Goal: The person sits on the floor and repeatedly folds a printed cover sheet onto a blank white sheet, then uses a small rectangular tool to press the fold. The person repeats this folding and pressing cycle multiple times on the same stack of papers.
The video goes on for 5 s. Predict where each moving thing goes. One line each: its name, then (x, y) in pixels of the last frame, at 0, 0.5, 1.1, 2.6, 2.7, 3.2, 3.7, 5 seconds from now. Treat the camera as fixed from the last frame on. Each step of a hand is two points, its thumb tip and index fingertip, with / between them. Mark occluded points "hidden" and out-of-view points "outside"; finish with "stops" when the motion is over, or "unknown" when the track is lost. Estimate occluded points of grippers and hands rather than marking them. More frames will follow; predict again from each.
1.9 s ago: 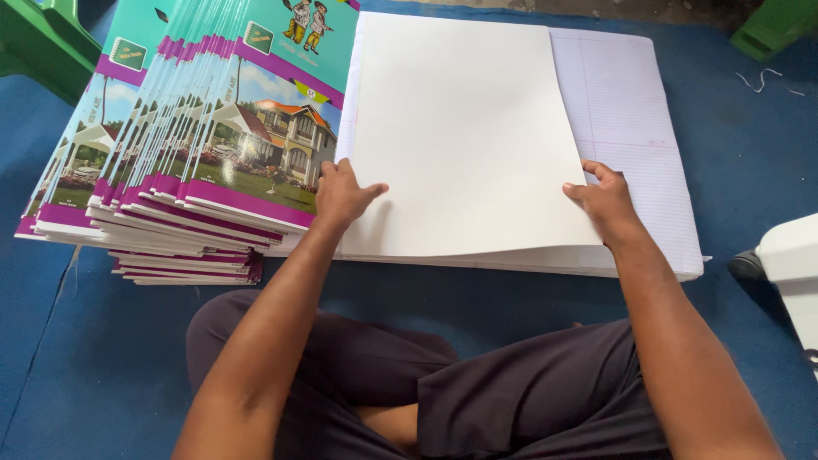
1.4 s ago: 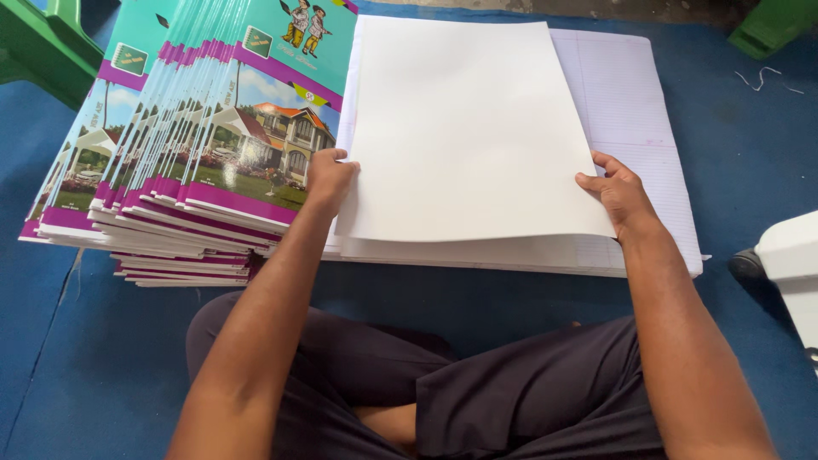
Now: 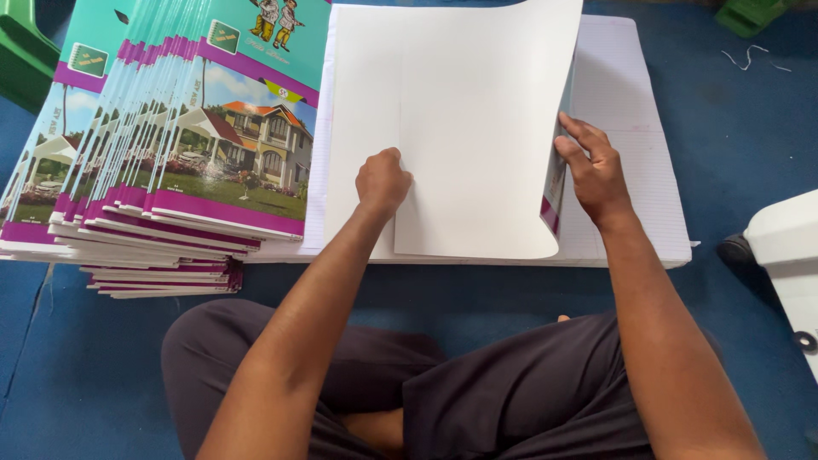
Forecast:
printed notebook cover sheet: (483, 133) (487, 134) (484, 126) (465, 125) stops
left hand: (403, 177)/(395, 176) (406, 172)/(416, 151) (429, 155)/(429, 160) (422, 150)/(401, 146) (420, 156)/(397, 148) (404, 155)/(395, 146) (402, 156)/(397, 149) (436, 188)/(433, 138)
right hand: (559, 140)/(557, 118) (535, 156)/(529, 130) (482, 168)/(480, 148) (467, 132)/(491, 91) (470, 131)/(495, 91) (463, 138)/(487, 97) (457, 140)/(481, 97) (471, 132)/(485, 93)

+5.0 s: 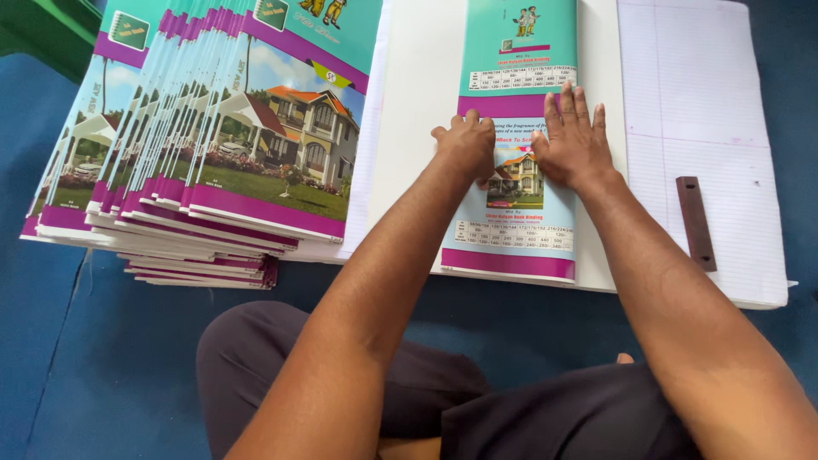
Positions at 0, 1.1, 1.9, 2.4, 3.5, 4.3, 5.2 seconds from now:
dark brown rectangular pressing tool: (695, 224) (695, 224) (692, 225) (691, 226) (574, 157) (573, 106) (572, 34)
left hand: (482, 188)/(484, 132) (481, 192)/(497, 126) (477, 190)/(497, 126) (479, 190)/(495, 125) (479, 188)/(496, 127) (487, 188)/(495, 136) (517, 179)/(501, 138)
right hand: (528, 130)/(549, 85) (527, 141)/(555, 100) (620, 134)/(631, 107) (674, 206)/(709, 211) (583, 171)/(557, 149) (588, 120)/(563, 114) (570, 45)/(579, 58)

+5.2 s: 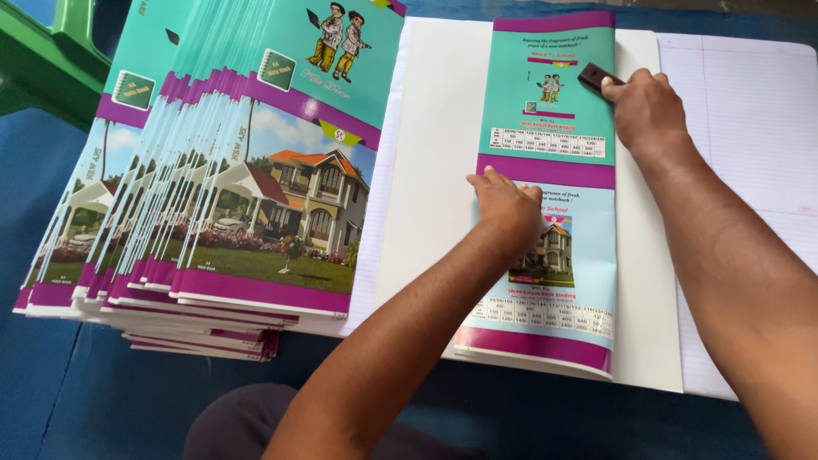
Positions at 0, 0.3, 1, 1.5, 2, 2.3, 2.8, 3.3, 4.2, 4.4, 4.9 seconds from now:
printed notebook cover sheet: (547, 181) (548, 185) (549, 188) (546, 183) (542, 177) (539, 175) (536, 167) (533, 163) stops
dark brown rectangular pressing tool: (608, 86) (611, 68) (616, 45) (608, 79) (603, 124) (598, 147) (590, 190) (581, 233) (576, 308) (575, 314) (571, 327)
left hand: (542, 230)/(525, 183) (539, 237)/(525, 187) (529, 250)/(527, 193) (536, 233)/(524, 184) (501, 243)/(519, 179) (508, 234)/(516, 174) (502, 196)/(503, 170) (497, 202)/(502, 167) (494, 204)/(497, 168) (506, 216)/(492, 179) (489, 213)/(490, 204)
right hand: (604, 84)/(613, 96) (606, 66)/(610, 73) (626, 74)/(617, 48) (622, 102)/(600, 73) (613, 143)/(599, 113) (616, 168)/(589, 132) (613, 208)/(579, 174) (612, 251)/(576, 221) (608, 316)/(565, 302) (606, 321)/(565, 306) (608, 331)/(561, 315)

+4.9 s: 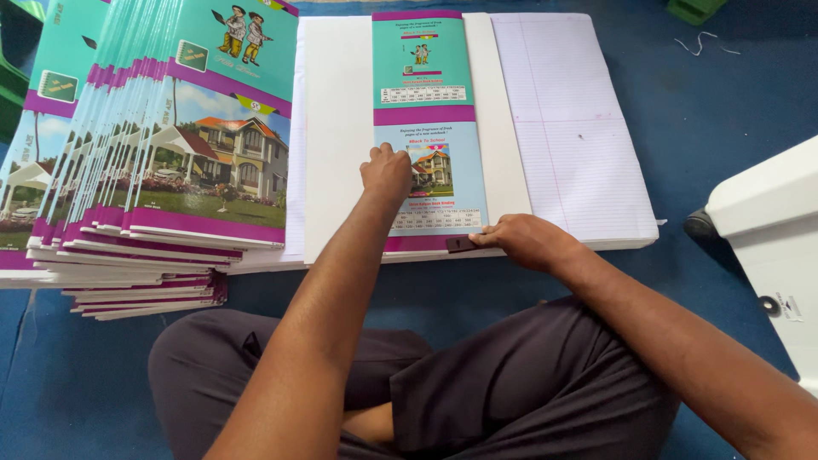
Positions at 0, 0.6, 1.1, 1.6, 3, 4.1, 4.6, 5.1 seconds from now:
printed notebook cover sheet: (426, 125) (425, 124) (424, 125) (423, 126) (404, 100) (261, 120) (240, 119) (236, 121)
dark brown rectangular pressing tool: (477, 243) (502, 195) (563, 168) (565, 169) (574, 182) stops
left hand: (402, 174)/(402, 167) (412, 187)/(412, 171) (491, 192)/(452, 164) (480, 195)/(457, 156) (424, 135)/(428, 131) (210, 133)/(224, 93) (184, 148)/(193, 113) (180, 160)/(173, 127)
right hand: (505, 241)/(468, 237) (520, 206)/(497, 177) (567, 186)/(571, 153) (552, 180)/(556, 158) (498, 197)/(531, 180) (506, 197)/(534, 186) (507, 196)/(540, 177) (509, 195)/(542, 180)

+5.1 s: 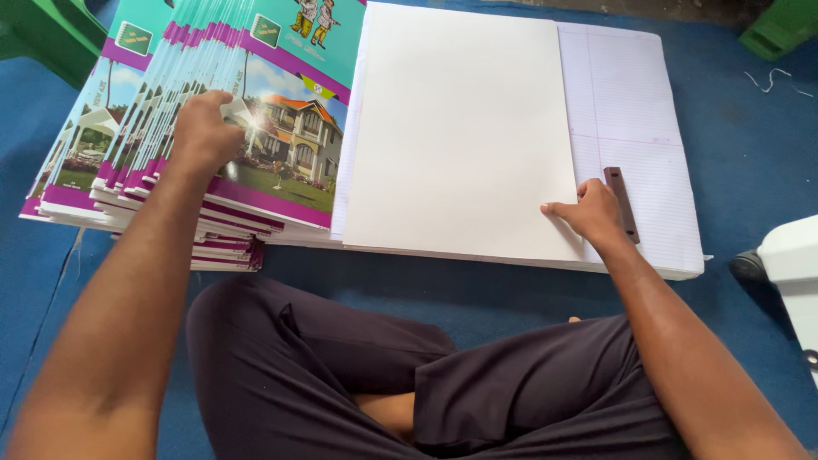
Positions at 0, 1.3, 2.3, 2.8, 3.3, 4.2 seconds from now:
printed notebook cover sheet: (460, 130) (471, 121) (517, 130) (509, 132) (507, 132) (491, 121)
left hand: (231, 128)/(229, 94) (361, 149)/(357, 150) (416, 170)/(408, 145) (414, 173)/(415, 160) (421, 174)/(421, 164) (465, 135)/(454, 149)
right hand: (545, 209)/(580, 199) (581, 177)/(587, 168) (597, 145)/(601, 127) (556, 163)/(570, 130) (519, 179)/(531, 144) (457, 195)/(465, 160)

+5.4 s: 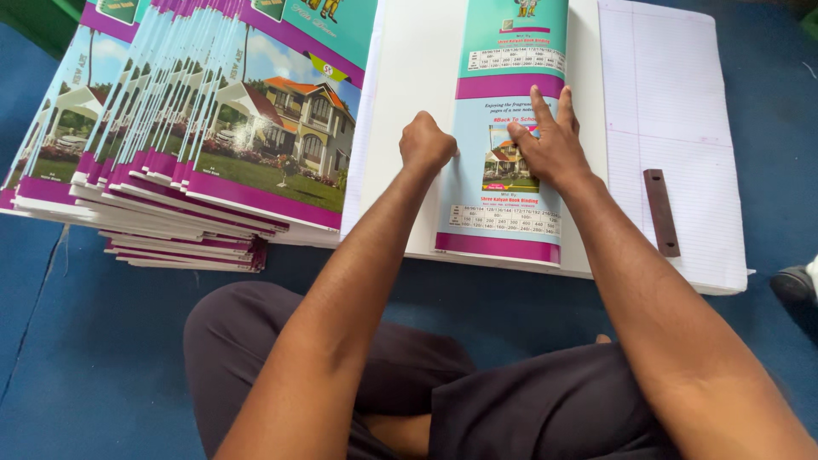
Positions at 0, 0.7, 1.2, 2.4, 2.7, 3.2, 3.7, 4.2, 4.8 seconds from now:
dark brown rectangular pressing tool: (661, 212) (661, 212) (661, 212) (661, 212) (661, 212) (661, 212) (661, 212) (659, 215) (603, 156)
left hand: (453, 149)/(433, 133) (439, 146)/(432, 135) (445, 142)/(445, 131) (471, 175)/(466, 124) (470, 174)/(464, 119) (468, 175)/(466, 119) (471, 169)/(467, 117) stops
right hand: (509, 126)/(535, 87) (502, 131)/(529, 92) (501, 133)/(527, 95) (514, 129)/(539, 91) (515, 132)/(541, 97) (526, 115)/(536, 98) (614, 146)/(625, 124) (645, 197)/(673, 211) (600, 169)/(594, 144)

